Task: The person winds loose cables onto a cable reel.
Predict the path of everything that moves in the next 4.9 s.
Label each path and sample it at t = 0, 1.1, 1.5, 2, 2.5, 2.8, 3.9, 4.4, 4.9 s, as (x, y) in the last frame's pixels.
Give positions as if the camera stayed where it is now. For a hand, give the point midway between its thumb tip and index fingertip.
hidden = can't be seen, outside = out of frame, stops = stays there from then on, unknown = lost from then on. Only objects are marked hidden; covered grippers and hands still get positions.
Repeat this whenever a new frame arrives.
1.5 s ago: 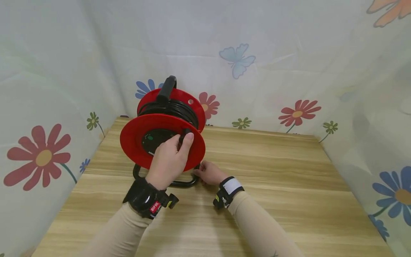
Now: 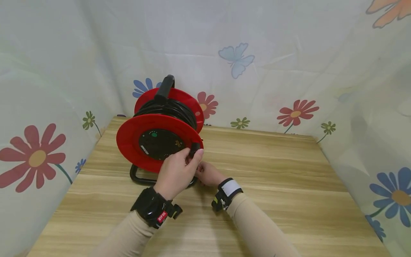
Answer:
left hand: (201, 158) (202, 166) (201, 171) (196, 176) (189, 180) (187, 181) (175, 180) (168, 178) (160, 174)

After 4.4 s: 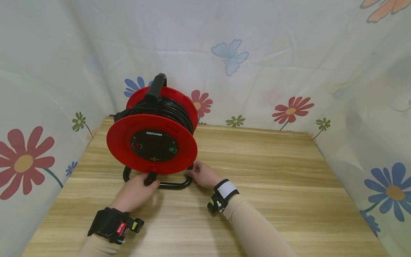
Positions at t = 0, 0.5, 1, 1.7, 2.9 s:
left hand: (162, 179) (154, 176) (146, 178) (142, 178) (138, 176)

